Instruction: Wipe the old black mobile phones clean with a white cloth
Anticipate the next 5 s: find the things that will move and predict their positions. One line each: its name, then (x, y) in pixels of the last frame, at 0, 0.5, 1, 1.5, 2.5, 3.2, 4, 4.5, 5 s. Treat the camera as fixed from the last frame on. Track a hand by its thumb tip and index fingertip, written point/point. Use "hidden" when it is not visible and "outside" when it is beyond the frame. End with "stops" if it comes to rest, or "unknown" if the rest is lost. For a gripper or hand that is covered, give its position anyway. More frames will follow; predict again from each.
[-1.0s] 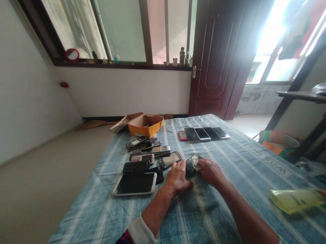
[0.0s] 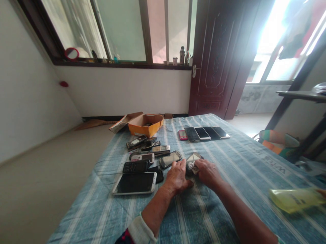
small white cloth: (193, 166) (190, 170) (190, 171) (191, 171) (196, 165) (202, 158) (190, 174) (193, 168) (200, 160)
left hand: (192, 185)/(186, 161) (191, 184)/(186, 162) (191, 185)/(187, 161) (191, 185)/(186, 161) (191, 188)/(185, 161) (194, 176)/(187, 163) (190, 177)/(185, 161) (191, 180)/(186, 162) (194, 176)/(188, 164)
right hand: (201, 169)/(196, 170) (198, 172)/(194, 174) (197, 173)/(193, 175) (198, 172)/(194, 174) (202, 167)/(198, 169) (208, 161)/(202, 159) (195, 174)/(192, 177) (200, 169)/(196, 172) (207, 163)/(201, 162)

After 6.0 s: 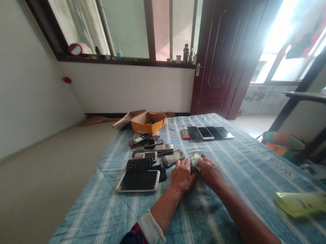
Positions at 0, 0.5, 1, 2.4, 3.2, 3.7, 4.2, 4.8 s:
small white cloth: (197, 164) (199, 161) (191, 162) (192, 152) (191, 166) (193, 166) (197, 165) (198, 163)
right hand: (204, 166)/(199, 168) (204, 163)/(200, 166) (193, 168)/(191, 171) (195, 159)/(189, 158) (194, 174)/(187, 174) (199, 174)/(190, 169) (204, 174)/(195, 168) (204, 169)/(196, 164)

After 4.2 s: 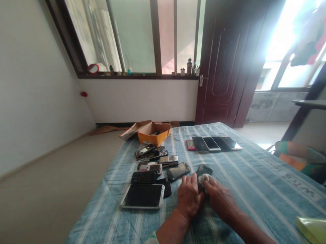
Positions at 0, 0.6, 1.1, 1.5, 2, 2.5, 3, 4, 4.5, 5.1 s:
black touchscreen phone: (202, 176) (203, 177) (205, 177) (209, 181) (208, 181) (208, 180) (206, 180) (210, 185) (208, 183) (213, 187)
small white cloth: (204, 179) (206, 176) (210, 176) (211, 175) (207, 171) (207, 173) (200, 166) (211, 180) (207, 175) (220, 184)
left hand: (203, 190)/(196, 175) (206, 194)/(201, 179) (217, 210)/(213, 187) (200, 186)/(200, 169) (211, 194)/(201, 166) (212, 194)/(201, 167) (210, 193)/(200, 167) (213, 195)/(201, 167) (212, 195)/(201, 167) (213, 198)/(209, 169)
right hand: (212, 190)/(202, 182) (213, 183)/(203, 177) (217, 180)/(206, 175) (219, 180)/(208, 177) (213, 176)/(203, 172) (213, 177)/(202, 172) (206, 172)/(197, 168) (218, 185)/(206, 179) (213, 180)/(202, 178) (226, 186)/(216, 184)

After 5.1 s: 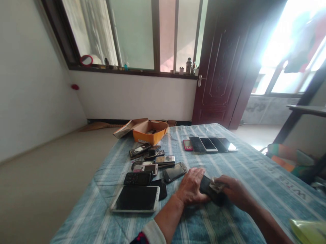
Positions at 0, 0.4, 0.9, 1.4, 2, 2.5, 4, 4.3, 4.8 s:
black touchscreen phone: (210, 189) (210, 189) (205, 185) (204, 184) (203, 183) (201, 181) (202, 179) (199, 182) (203, 179)
small white cloth: (217, 186) (219, 185) (213, 182) (212, 180) (212, 182) (209, 178) (201, 181) (204, 178) (193, 179)
left hand: (209, 201)/(206, 171) (212, 202)/(206, 174) (209, 194)/(198, 173) (209, 194)/(198, 176) (208, 193)/(197, 179) (204, 189)/(195, 178) (200, 189)/(195, 179) (199, 191)/(194, 178) (195, 194)/(193, 175)
right hand: (224, 189)/(213, 186) (226, 189)/(214, 185) (222, 189)/(210, 183) (219, 185)/(208, 176) (221, 188)/(211, 184) (218, 184)/(206, 175) (205, 189)/(200, 192) (209, 185)/(202, 185) (200, 190)/(189, 185)

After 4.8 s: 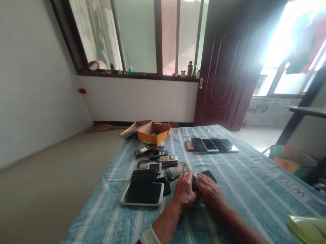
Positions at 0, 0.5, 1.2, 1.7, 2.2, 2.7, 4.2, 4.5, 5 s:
black touchscreen phone: (205, 177) (204, 178) (198, 182) (197, 182) (197, 183) (199, 182) (205, 178) stops
small white cloth: (195, 177) (192, 172) hidden hidden hidden (203, 170) (196, 182) (194, 176) (195, 180)
left hand: (196, 191)/(195, 174) (196, 191)/(190, 168) (195, 191)/(193, 171) (195, 192)/(194, 175) (196, 191)/(194, 173) stops
right hand: (201, 187)/(192, 182) (194, 181)/(188, 181) (195, 179)/(187, 177) (199, 178)/(192, 177) (199, 180)/(191, 178) (206, 177)/(200, 176) (200, 192)/(195, 194) (199, 183)/(193, 183) (200, 188)/(193, 185)

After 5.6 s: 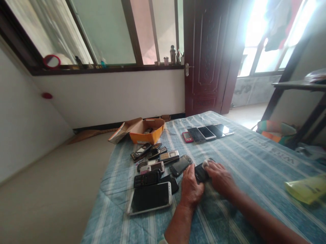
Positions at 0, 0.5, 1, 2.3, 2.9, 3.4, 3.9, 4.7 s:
black touchscreen phone: (203, 171) (204, 171) (208, 166) (204, 170) (203, 170) (202, 171) (207, 166) (206, 166)
small white cloth: (206, 165) (209, 165) (196, 169) (202, 167) (208, 161) (199, 165) (198, 170) (197, 172)
left hand: (199, 183)/(195, 164) (197, 184)/(194, 165) (197, 182)/(194, 164) (196, 183)/(194, 165) (195, 183)/(194, 164) (195, 183)/(194, 164) (194, 183)/(194, 165) (192, 181)/(193, 165)
right hand: (210, 172)/(202, 169) (214, 173)/(206, 170) (199, 178)/(191, 175) (206, 175)/(199, 174) (212, 167)/(205, 166) (205, 172)/(196, 170) (205, 177)/(196, 175) (202, 183)/(196, 185)

